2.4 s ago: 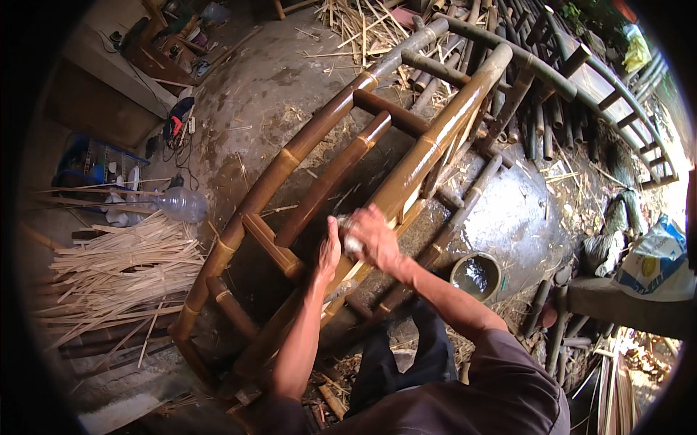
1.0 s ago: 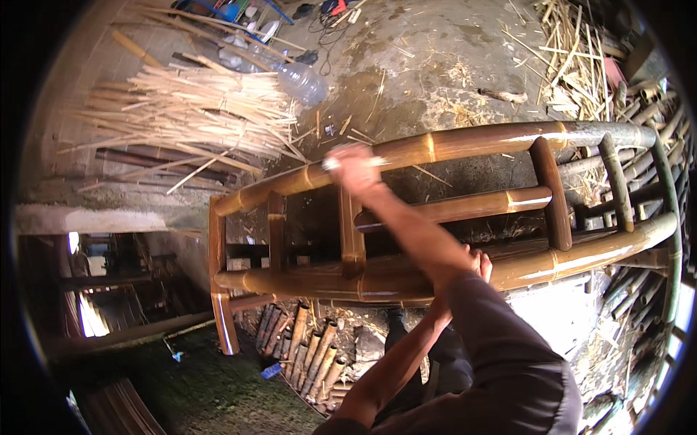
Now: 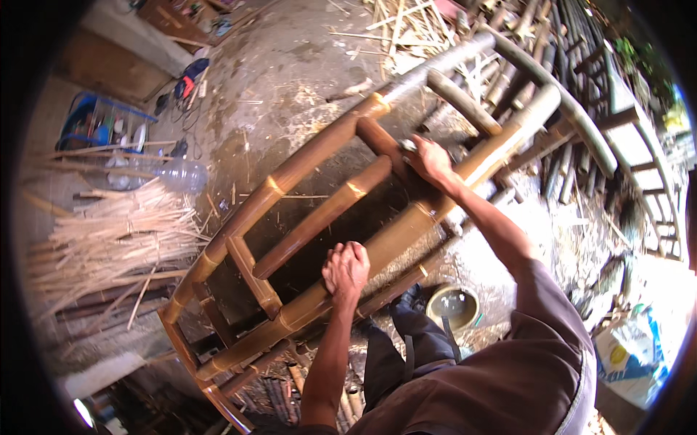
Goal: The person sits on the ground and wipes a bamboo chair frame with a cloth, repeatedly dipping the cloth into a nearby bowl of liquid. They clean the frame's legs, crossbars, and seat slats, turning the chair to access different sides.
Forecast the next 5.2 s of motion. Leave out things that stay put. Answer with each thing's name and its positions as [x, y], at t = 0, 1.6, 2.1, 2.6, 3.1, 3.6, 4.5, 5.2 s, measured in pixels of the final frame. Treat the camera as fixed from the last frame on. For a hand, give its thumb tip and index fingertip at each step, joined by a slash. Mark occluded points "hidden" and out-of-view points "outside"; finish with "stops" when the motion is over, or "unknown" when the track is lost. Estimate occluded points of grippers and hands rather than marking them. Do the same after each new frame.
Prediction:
white cleaning cloth: [409, 147] outside [469, 361] [471, 376] [487, 347] [456, 316] [527, 303] [552, 256]
brown bamboo chair frame: [359, 223] [350, 265] [321, 304] [304, 276] [377, 281] [378, 218] [400, 200] [456, 184]
round water bowl: [452, 309] [452, 309] [452, 309] [452, 309] [452, 309] [446, 305] [533, 292] [549, 243]
left hand: [355, 244]/[352, 252] [350, 223]/[342, 223] [309, 280]/[296, 262] [242, 313]/[232, 303] [363, 256]/[344, 223] [325, 244]/[310, 222] [342, 254]/[325, 231] [449, 181]/[444, 147]
right hand: [412, 156]/[419, 145] outside [472, 363]/[471, 359] [478, 373]/[471, 373] [485, 347]/[491, 343] [458, 314]/[460, 314] [530, 296]/[526, 296] [549, 254]/[548, 250]

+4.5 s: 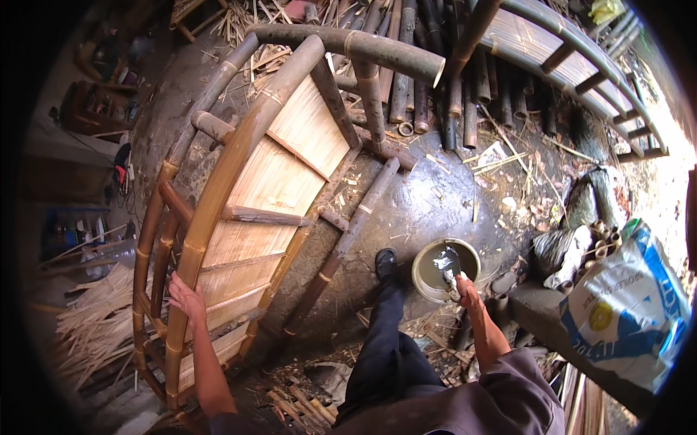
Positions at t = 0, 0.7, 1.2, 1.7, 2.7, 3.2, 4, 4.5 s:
white cleaning cloth: [452, 283] [479, 216] [468, 220] [444, 199] [282, 87] [300, 74] [274, 99] [285, 118]
brown bamboo chair frame: [240, 223] [248, 197] [254, 205] [243, 215] [220, 212] [220, 204] [233, 190] [220, 196]
round water bowl: [446, 271] [467, 201] stops
left hand: [198, 283]/[172, 270] [227, 200]/[201, 178] [196, 213]/[169, 204] [211, 205]/[187, 193] [207, 192]/[217, 206] [211, 185]/[218, 198] [207, 197]/[212, 207] [198, 203]/[204, 210]
right hand: [454, 274]/[450, 274] [474, 215]/[473, 211] [465, 222]/[465, 214] [450, 194]/[442, 197] [260, 107]/[258, 98] [298, 78]/[297, 66] [281, 106]/[275, 93] [304, 102]/[307, 98]

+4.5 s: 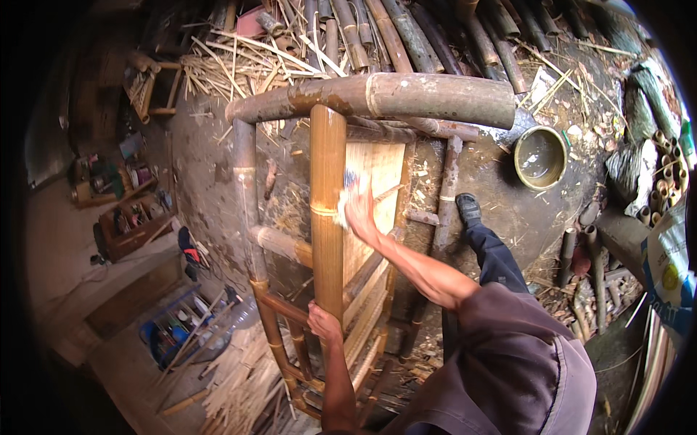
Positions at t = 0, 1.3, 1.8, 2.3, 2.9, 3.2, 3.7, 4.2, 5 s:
white cleaning cloth: [345, 202] [330, 277] [279, 227] [260, 217] [323, 228] [317, 228] [264, 296] [269, 265] [257, 166]
brown bamboo chair frame: [321, 277] [328, 317] [316, 319] [313, 314] [322, 321] [321, 322] [320, 318] stops
left hand: [311, 304]/[316, 299] [294, 301]/[311, 278] [329, 290]/[328, 286] [326, 284]/[328, 288] [331, 289]/[334, 294] [331, 290]/[333, 293] [338, 286]/[338, 290] [331, 286]/[334, 290] [335, 290]/[334, 293]
right hand: [353, 173]/[352, 163] [334, 269]/[341, 259] [281, 221]/[272, 218] [266, 212]/[251, 212] [334, 227]/[305, 228] [317, 223]/[292, 218] [266, 293]/[257, 292] [279, 263]/[271, 267] [268, 181]/[264, 175]

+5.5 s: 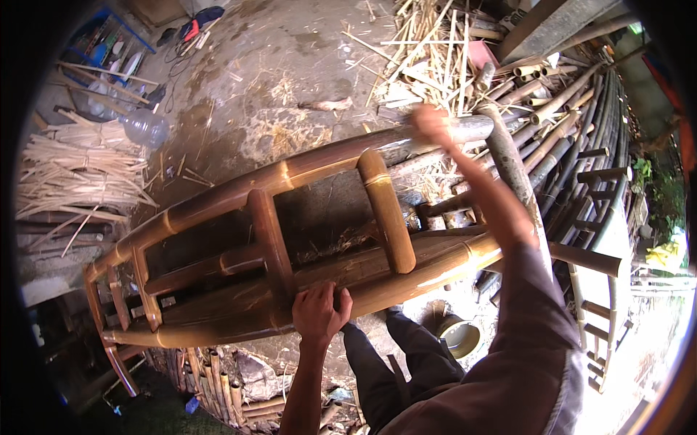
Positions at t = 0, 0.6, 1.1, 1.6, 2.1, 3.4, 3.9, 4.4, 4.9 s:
white cleaning cloth: [418, 125] [444, 123] [479, 126] [490, 127] [493, 117] [482, 144] [382, 145] [402, 152] [334, 135]
brown bamboo chair frame: [278, 272] [284, 266] [288, 264] [296, 259] [292, 264] [310, 255] [300, 262] [312, 252] [291, 264]
left hand: [343, 291]/[334, 289] [343, 290]/[337, 285] [342, 293]/[335, 285] [338, 291]/[332, 285] [339, 291]/[334, 288] [340, 288]/[334, 280] [331, 295]/[324, 288] [346, 284]/[339, 275] [337, 292]/[330, 286]
right hand: [397, 129]/[410, 123] [452, 115]/[457, 103] [473, 123]/[490, 110] [496, 126]/[495, 113] [499, 111]/[498, 97] [478, 142]/[477, 144] [416, 154]/[412, 150] [424, 153]/[419, 153] [344, 138]/[341, 123]

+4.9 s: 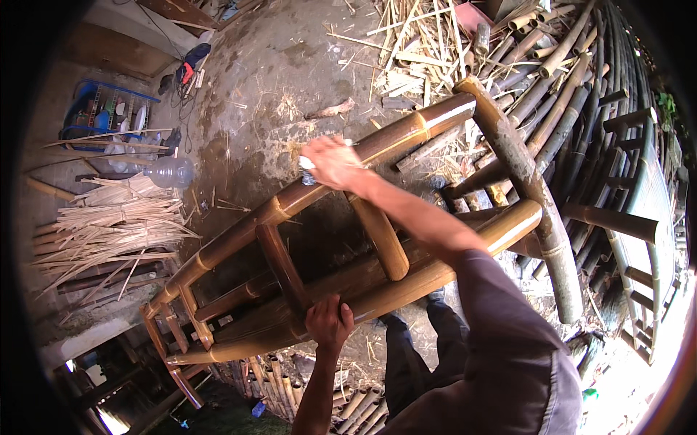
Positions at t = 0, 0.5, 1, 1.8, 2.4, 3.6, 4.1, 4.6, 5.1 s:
white cleaning cloth: [310, 165] [388, 157] [370, 153] [298, 216] [314, 183] [435, 103] [425, 110] [363, 172] [525, 189]
brown bamboo chair frame: [300, 288] [297, 291] [298, 297] [290, 297] [293, 296] [300, 287] [298, 288] [301, 297] [307, 300]
left hand: [343, 305]/[337, 300] [347, 302]/[341, 298] [345, 304]/[340, 300] [350, 298]/[342, 297] [353, 294]/[347, 300] [354, 295]/[347, 295] [344, 299]/[342, 297] [345, 292]/[342, 293] [342, 290]/[338, 295]
right hand: [320, 165]/[313, 152] [397, 171]/[384, 173] [387, 168]/[373, 162] [281, 201]/[278, 215] [335, 179]/[322, 196] [425, 95]/[427, 79] [409, 100]/[414, 88] [374, 191]/[363, 171] [507, 199]/[520, 174]

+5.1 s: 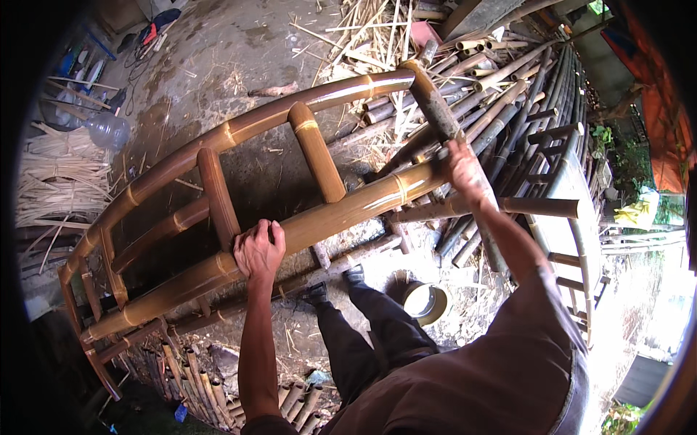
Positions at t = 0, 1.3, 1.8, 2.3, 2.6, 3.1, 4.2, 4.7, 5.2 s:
white cleaning cloth: [449, 156] [450, 133] [435, 85] [422, 82] [423, 77] [429, 83] [474, 202] [469, 155] [476, 211]
brown bamboo chair frame: [234, 234] [235, 226] [236, 218] [199, 251] [202, 243] [232, 215] [251, 224] [253, 223] [246, 240]
right hand: [431, 162]/[444, 144] [452, 133]/[443, 125] [441, 97]/[435, 84] [420, 66]/[421, 61] [421, 72]/[422, 62] [427, 92]/[427, 82] [474, 214]/[468, 201] [465, 175]/[470, 161] [474, 221]/[466, 206]

